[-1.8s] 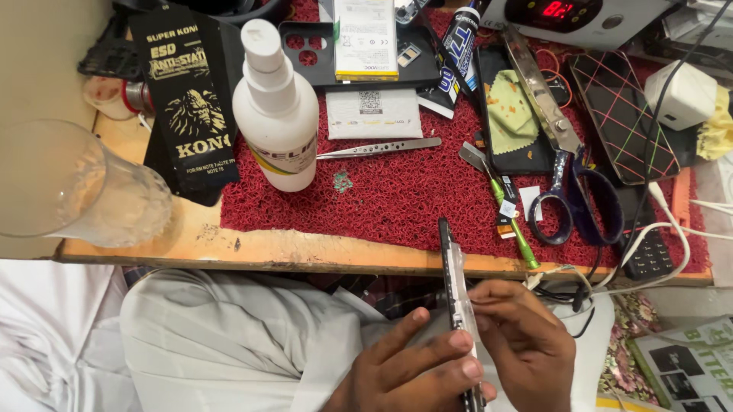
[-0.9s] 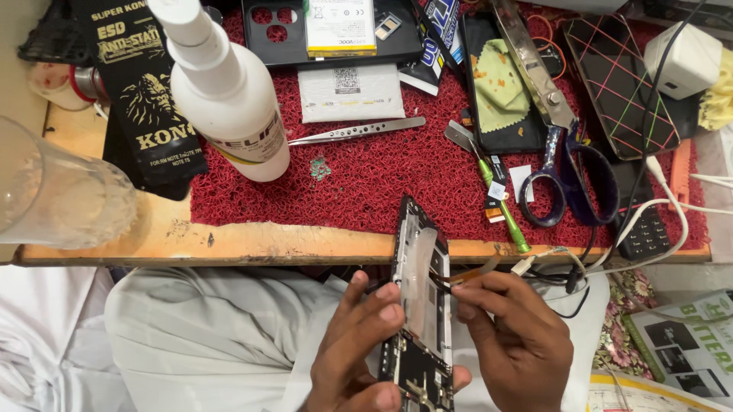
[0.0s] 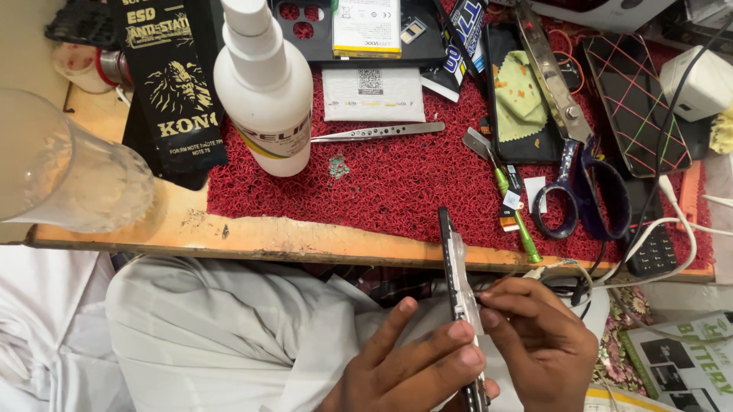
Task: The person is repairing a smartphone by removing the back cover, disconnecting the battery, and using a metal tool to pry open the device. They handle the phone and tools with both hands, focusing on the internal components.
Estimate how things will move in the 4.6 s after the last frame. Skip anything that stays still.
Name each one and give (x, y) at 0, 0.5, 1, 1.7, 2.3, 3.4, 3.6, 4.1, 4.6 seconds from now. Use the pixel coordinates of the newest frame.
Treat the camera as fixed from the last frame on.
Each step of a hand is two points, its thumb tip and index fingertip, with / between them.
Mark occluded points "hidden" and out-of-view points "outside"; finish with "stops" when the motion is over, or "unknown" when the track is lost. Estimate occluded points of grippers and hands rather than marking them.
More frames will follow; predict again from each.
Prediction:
opened smartphone with orange flex cable: (462, 309) (454, 308) (441, 308) (447, 308) (451, 308) (450, 304) (450, 304) stops
thin black pry tool with metal tip: (478, 296) (468, 295) (460, 289) (466, 290) (475, 296) hidden hidden hidden hidden
left hand: (481, 377)/(474, 367) (486, 386)/(478, 366) (481, 397)/(444, 385) (473, 398)/(460, 384) (479, 390)/(457, 348) (457, 384)/(444, 340) (459, 382)/(450, 342) (461, 375)/(463, 350) (445, 394)/(459, 350)
right hand: (488, 313)/(488, 296) (478, 311)/(478, 295) (473, 305)/(474, 287) (475, 305)/(478, 292) (497, 296)/(483, 304) (483, 302)/(479, 301) (483, 301)/(478, 298) (488, 302)/(485, 305) (487, 303)/(485, 299)

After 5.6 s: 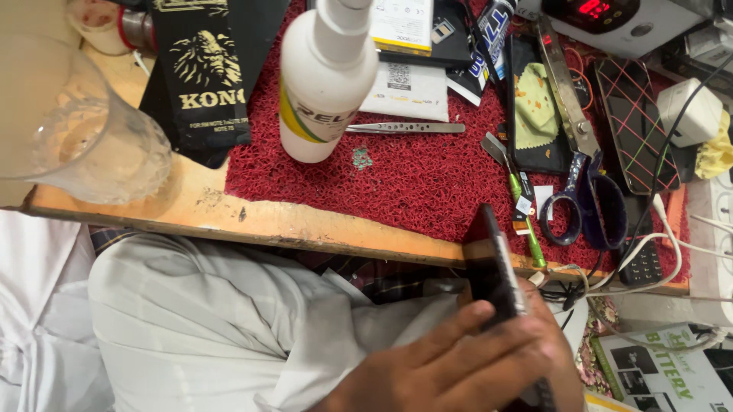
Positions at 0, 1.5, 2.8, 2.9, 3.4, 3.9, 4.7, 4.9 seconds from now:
opened smartphone with orange flex cable: (500, 292) (483, 178) (492, 163) (492, 163) (487, 162) (490, 161) (480, 148) (517, 148)
thin black pry tool with metal tip: hidden (648, 283) (485, 205) (482, 206) (479, 203) (486, 205) (526, 206) (499, 201)
left hand: (493, 382)/(526, 364) (441, 109)/(523, 96) (468, 104)/(521, 115) (468, 106)/(517, 115) (457, 104)/(512, 114) (457, 106)/(507, 116) (439, 146)/(458, 74) (477, 230)/(460, 74)
right hand: (486, 296)/(480, 295) (681, 301)/(667, 282) (497, 210)/(493, 198) (494, 206)/(491, 200) (488, 207)/(494, 193) (500, 205)/(500, 192) (544, 197)/(545, 202) (516, 193)/(519, 206)

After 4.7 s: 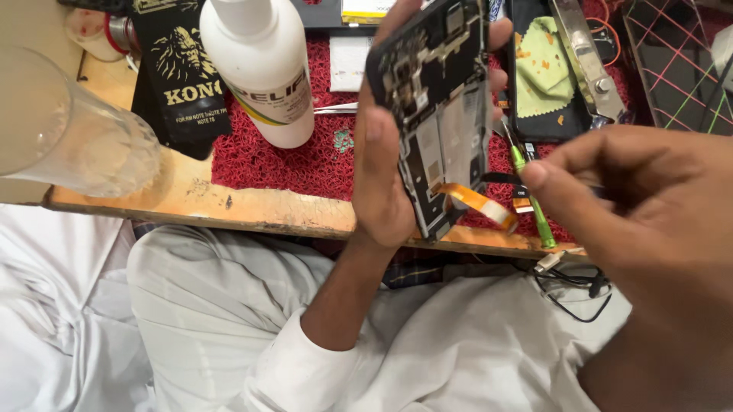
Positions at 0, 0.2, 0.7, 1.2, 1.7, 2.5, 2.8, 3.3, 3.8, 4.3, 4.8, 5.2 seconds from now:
opened smartphone with orange flex cable: (438, 114) (462, 109) (440, 112) (426, 115) (416, 115) (433, 116) (434, 116) (442, 112) (440, 107) (444, 108) (438, 118) (436, 121)
thin black pry tool with metal tip: (511, 179) (481, 175) (462, 185) (455, 181) (451, 182) (449, 183) (466, 186) (458, 180) (456, 176) (452, 173) (440, 173) (438, 171)
left hand: (375, 114)/(416, 36) (403, 202)/(408, 34) (401, 199)/(385, 23) (377, 177)/(376, 34) (338, 160)/(382, 48) (361, 129)/(397, 33) (368, 124)/(404, 33) (384, 117)/(415, 36) (394, 126)/(409, 32) (401, 116)/(416, 42) (388, 94)/(426, 63) (386, 84)/(428, 60)
right hand: (529, 166)/(533, 173) (497, 164)/(505, 179) (478, 171)/(475, 187) (473, 176)/(470, 181) (464, 181)/(462, 180) (461, 185)/(456, 187) (481, 187)/(479, 184) (471, 182)/(470, 181) (466, 179)/(469, 170) (482, 191)/(471, 162) (463, 196)/(462, 170) (456, 184)/(460, 171)

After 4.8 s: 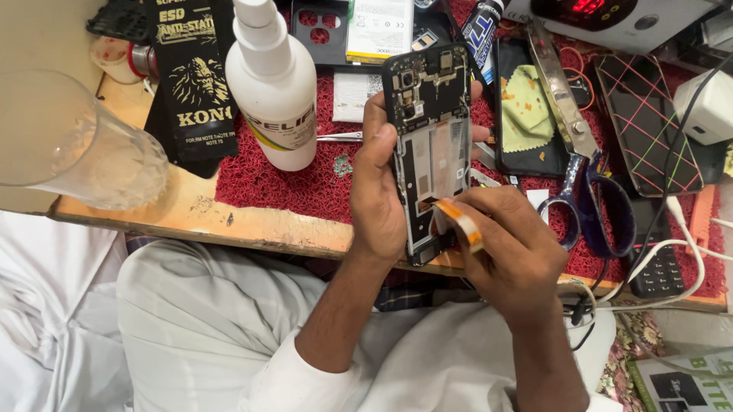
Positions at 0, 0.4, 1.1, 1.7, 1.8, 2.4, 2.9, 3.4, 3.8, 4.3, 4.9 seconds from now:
opened smartphone with orange flex cable: (431, 151) (429, 153) (429, 155) (435, 155) (441, 157) (455, 171) (465, 168) (465, 165) (459, 163) (454, 163) (450, 168)
thin black pry tool with metal tip: (432, 200) (430, 199) (428, 200) (432, 203) (437, 208) (475, 224) (487, 219) (490, 219) (482, 217) stops
left hand: (387, 128)/(421, 103) (385, 119)/(423, 100) (386, 121)/(426, 104) (391, 124)/(429, 108) (397, 126)/(432, 102) (412, 166)/(445, 92) (426, 189)/(464, 106) (431, 189)/(463, 102) (426, 184)/(459, 97) (423, 184)/(453, 95) (418, 175)/(450, 94)
right hand: (453, 223)/(451, 198) (446, 211)/(450, 199) (455, 219)/(443, 198) (446, 217)/(447, 199) (465, 229)/(452, 198) (476, 107)/(483, 98) (486, 130)/(489, 124) (480, 129)/(489, 122) (474, 120)/(491, 116) (473, 120)/(486, 112) (471, 108)/(490, 69)

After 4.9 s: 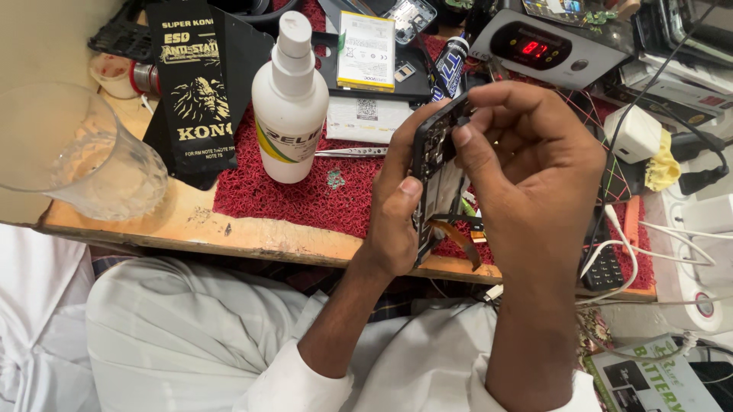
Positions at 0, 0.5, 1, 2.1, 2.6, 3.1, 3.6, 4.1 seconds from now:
opened smartphone with orange flex cable: (440, 177) (436, 178) (439, 181) (435, 193) (355, 288) (362, 281) (368, 282) (354, 280)
thin black pry tool with metal tip: (464, 219) (450, 219) (474, 234) (479, 260) (423, 348) (423, 336) (425, 337) (409, 331)
tiny black camera module: hidden hidden hidden (485, 71) (416, 164) stops
left hand: (413, 183)/(435, 116) (404, 172)/(434, 112) (405, 164)/(436, 114) (388, 159)/(445, 126) (300, 257)/(367, 213) (314, 250)/(373, 206) (322, 253)/(372, 212) (305, 252)/(368, 211)
right hand: (457, 127)/(472, 97) (458, 107)/(462, 90) (465, 99)/(467, 90) (496, 67)/(490, 68) (433, 146)/(433, 141) (468, 228)/(481, 208) (437, 188)/(434, 168) (439, 198)/(425, 175)

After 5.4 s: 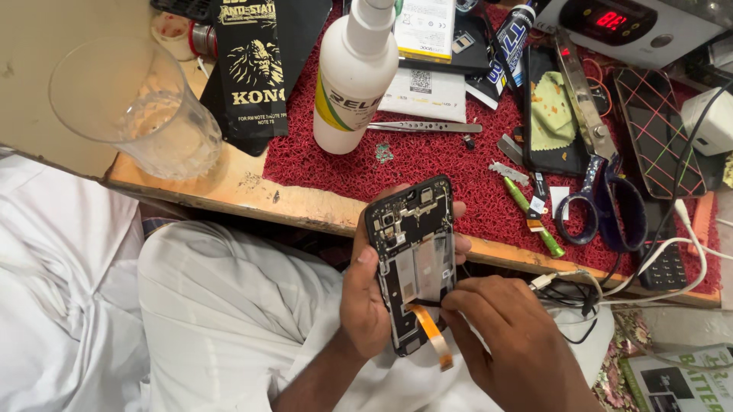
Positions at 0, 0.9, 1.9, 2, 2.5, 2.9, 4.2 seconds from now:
opened smartphone with orange flex cable: (413, 263) (420, 270) (458, 300) (459, 298) (465, 315) (465, 311) (482, 331)
thin black pry tool with metal tip: (435, 303) (488, 326) (532, 253) (522, 255) (531, 282) (542, 313) hidden
left hand: (368, 245)/(408, 187) (371, 241)/(421, 190) (404, 287)/(459, 220) (408, 294)/(458, 215) (409, 287)/(473, 233) (415, 290)/(469, 230) (440, 339)/(491, 249)
right hand: (446, 319)/(450, 301) (507, 341)/(472, 310) (583, 284)/(562, 246) (547, 280)/(548, 248) (530, 284)/(538, 251) (498, 282)/(518, 263) (509, 323)/(519, 307)

